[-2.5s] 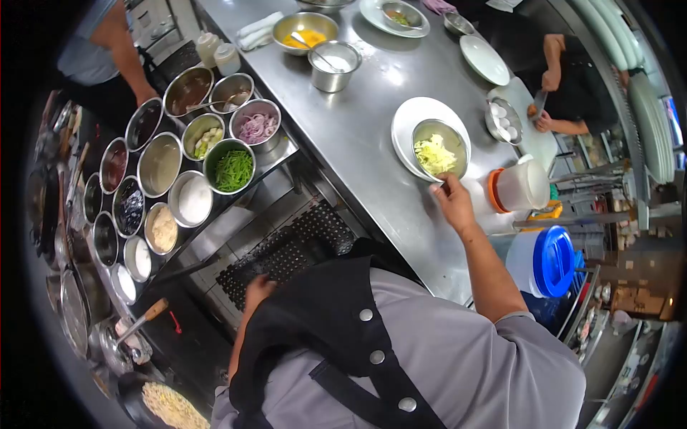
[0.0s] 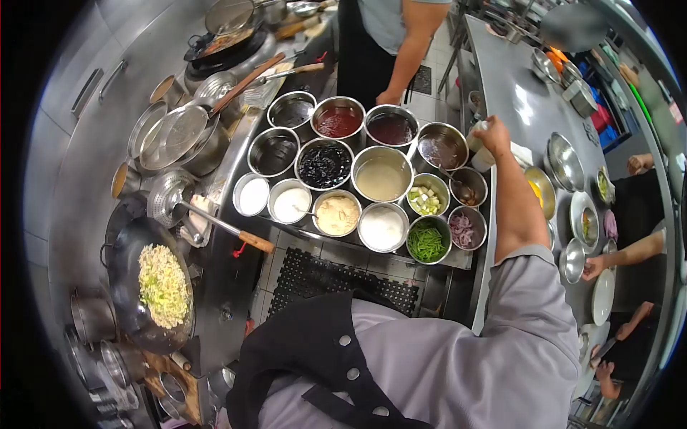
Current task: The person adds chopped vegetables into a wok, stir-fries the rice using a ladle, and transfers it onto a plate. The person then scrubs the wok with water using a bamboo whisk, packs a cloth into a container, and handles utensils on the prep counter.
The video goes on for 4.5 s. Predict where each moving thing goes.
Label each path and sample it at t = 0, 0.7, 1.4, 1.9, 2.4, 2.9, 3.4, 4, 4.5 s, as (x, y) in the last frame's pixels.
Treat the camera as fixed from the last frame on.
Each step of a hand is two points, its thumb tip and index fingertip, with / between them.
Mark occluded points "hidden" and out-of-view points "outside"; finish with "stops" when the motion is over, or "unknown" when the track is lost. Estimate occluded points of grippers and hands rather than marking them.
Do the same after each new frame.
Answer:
squeeze bottle of amber liquid: (478, 136) (220, 220) (186, 287) (478, 110) (482, 139) (462, 140) stops
black wok with fried rice: (150, 284) (150, 284) (150, 284) (150, 284) (152, 284) (127, 266) (122, 258) stops
steel ladle with wooden handle: (208, 218) (208, 218) (208, 218) (208, 218) (208, 218) (208, 218) (208, 218) (202, 227) (169, 191)
right hand: (474, 130)/(489, 115) (239, 248)/(214, 203) (197, 314)/(180, 281) (449, 125)/(480, 98) (473, 131)/(487, 123) (251, 280)/(257, 285) (245, 226)/(239, 231) (226, 245)/(225, 224) (198, 230)/(192, 215)

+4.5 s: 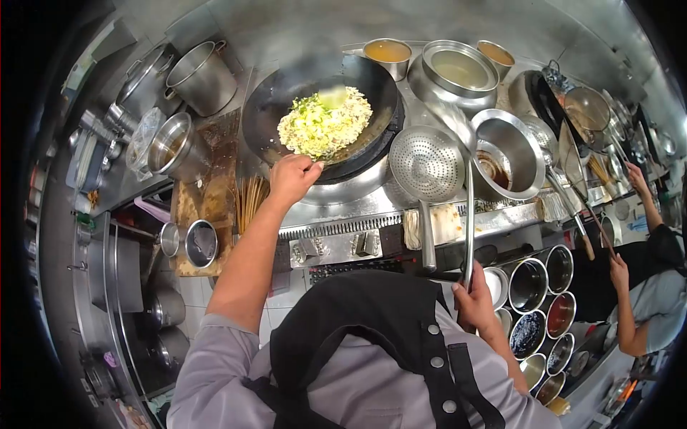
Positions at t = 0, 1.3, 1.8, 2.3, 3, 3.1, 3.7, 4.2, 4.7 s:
black wok with fried rice: (320, 116) (298, 119) (297, 132) (291, 155) (292, 124) (291, 138) (278, 144) (274, 136) (284, 122)
steel ladle with wooden handle: (470, 204) (351, 187) (341, 159) (348, 148) (353, 175) (348, 151) (356, 146) (356, 167) (376, 148)
left hand: (320, 161)/(305, 170) (316, 190)/(304, 198) (321, 219)/(307, 224) (317, 238)/(303, 242) (318, 189)/(303, 197) (322, 222)/(307, 226) (310, 214)/(291, 220) (310, 199)/(295, 206) (315, 176)/(302, 183)
right hand: (455, 284)/(463, 261) (368, 247)/(370, 214) (347, 195)/(349, 177) (349, 194)/(351, 168) (361, 205)/(362, 184) (351, 188)/(354, 165) (360, 216)/(360, 187) (359, 216)/(360, 189) (355, 189)/(368, 163)

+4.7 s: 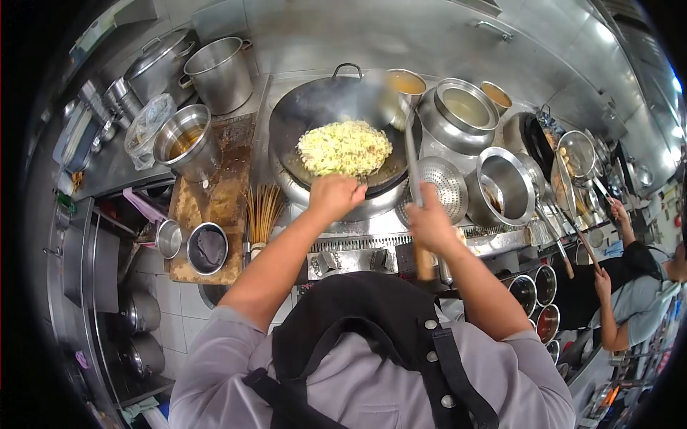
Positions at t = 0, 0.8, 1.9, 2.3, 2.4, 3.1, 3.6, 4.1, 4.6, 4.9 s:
black wok with fried rice: (345, 135) (335, 128) (343, 128) (345, 133) (352, 129) (349, 158) (344, 146) (351, 140) stops
steel ladle with wooden handle: (413, 173) (374, 162) (378, 134) (405, 209) (398, 192) (428, 171) (413, 190) (406, 200) (397, 191) (418, 192)
dark gray cloth: (208, 248) (210, 240) (340, 186) (340, 195) (342, 195) (331, 238) (333, 211) (337, 205) (338, 215) (333, 205)
left hand: (363, 191)/(348, 196) (219, 239)/(196, 228) (325, 165)/(331, 169) (337, 175)/(337, 177) (339, 183)/(338, 183) (332, 212)/(331, 213) (331, 194)/(331, 194) (334, 188)/(333, 190) (335, 201)/(333, 200) (330, 191)/(329, 192)
right hand: (405, 206)/(413, 185) (396, 199)/(390, 184) (384, 158)/(386, 144) (444, 254)/(435, 222) (430, 235)/(426, 209) (455, 239)/(445, 210) (442, 237)/(431, 219) (431, 227)/(422, 216) (421, 211)/(413, 201) (449, 231)/(437, 217)

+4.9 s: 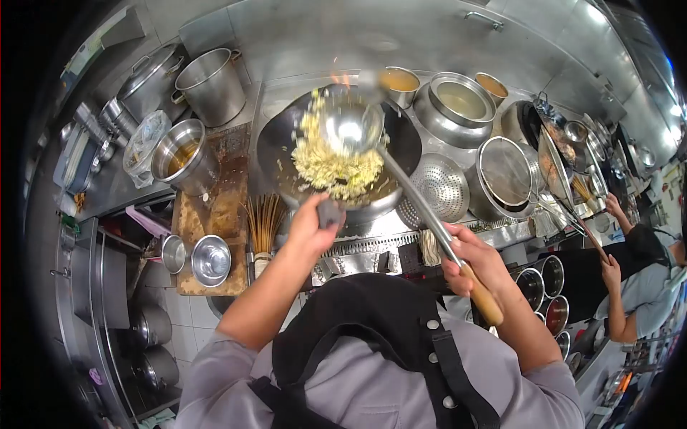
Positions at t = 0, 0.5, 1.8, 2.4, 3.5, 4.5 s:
black wok with fried rice: (338, 148) (338, 138) (339, 134) (341, 164) (340, 141) (334, 169)
steel ladle with wooden handle: (412, 195) (404, 184) (356, 158) (405, 209) (393, 203) (405, 170)
dark gray cloth: (328, 212) (333, 195) (330, 191) (329, 255) (332, 215) (334, 265)
left hand: (325, 198)/(325, 199) (324, 178)/(324, 181) (325, 171)/(329, 174) (330, 227)/(329, 228) (330, 201)/(329, 202) (330, 233)/(329, 232)
right hand: (445, 234)/(433, 219) (401, 215)/(406, 198) (379, 187)/(376, 167) (441, 258)/(434, 229) (419, 224)/(411, 212) (421, 212)/(418, 193)

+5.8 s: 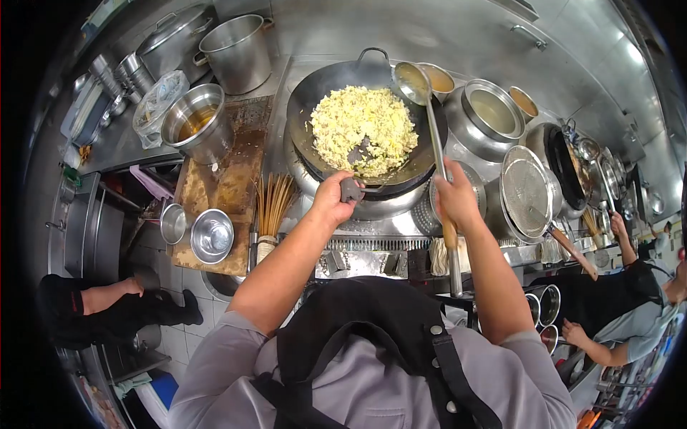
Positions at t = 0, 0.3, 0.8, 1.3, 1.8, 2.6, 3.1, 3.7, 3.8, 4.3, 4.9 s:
black wok with fried rice: (367, 125) (361, 129) (358, 158) (361, 155) (362, 140) (361, 157) (352, 149) (363, 152) (362, 170) (364, 162) (371, 141)
steel ladle with wooden handle: (436, 145) (384, 183) (424, 211) (452, 186) (428, 203) (442, 193) (418, 206) (421, 183) (440, 171) (452, 191) (419, 215)
dark gray cloth: (351, 190) (353, 193) (350, 259) (348, 236) (352, 210) (345, 237) (351, 211) (349, 251) (340, 273) (341, 249) (353, 213)
left hand: (351, 169)/(350, 170) (351, 174)/(351, 176) (349, 229)/(349, 230) (349, 214)/(348, 215) (347, 194)/(346, 196) (344, 215)/(344, 217) (345, 197)/(345, 200) (350, 227)/(349, 229) (343, 238)/(341, 240) (344, 222)/(343, 221) (351, 200)/(349, 201)
right hand: (432, 176)/(437, 160) (423, 234)/(417, 203) (457, 273)/(455, 238) (477, 272)/(473, 235) (455, 261)/(447, 235) (467, 264)/(459, 234) (452, 258)/(442, 237) (443, 222)/(436, 205) (464, 235)/(456, 210) (478, 254)/(468, 226) (447, 236)/(436, 222)

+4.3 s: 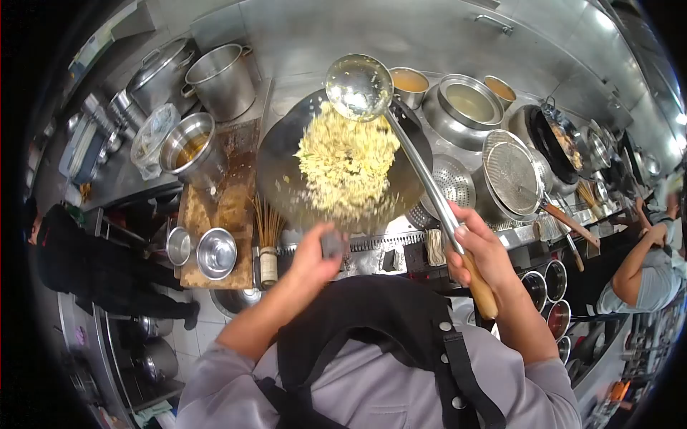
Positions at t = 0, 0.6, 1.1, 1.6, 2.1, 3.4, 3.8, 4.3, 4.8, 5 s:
black wok with fried rice: (343, 162) (348, 144) (348, 148) (344, 131) (344, 131) (349, 172) (346, 171) (345, 165) (341, 146) (335, 162)
steel ladle with wooden handle: (420, 172) (398, 202) (398, 178) (378, 161) (399, 136) (408, 202) (403, 199) (420, 192) (401, 226) (366, 234)
dark gray cloth: (333, 245) (342, 211) (344, 234) (339, 192) (339, 192) (333, 267) (334, 268) (328, 257) (307, 254) (303, 236)
left hand: (332, 218)/(331, 218) (338, 199)/(336, 201) (341, 213)/(339, 214) (335, 172)/(335, 175) (334, 172)/(334, 174) (334, 238)/(333, 236) (337, 236)/(335, 236) (329, 229)/(329, 230) (312, 230)/(303, 216) (307, 217)/(305, 213)
right hand: (454, 224)/(442, 202) (426, 216)/(417, 207) (424, 209)/(418, 192) (391, 201)/(394, 180) (403, 172)/(407, 154) (442, 257)/(439, 229) (436, 255)/(433, 226) (440, 265)/(440, 232) (407, 259)/(411, 243) (393, 247)/(386, 262)

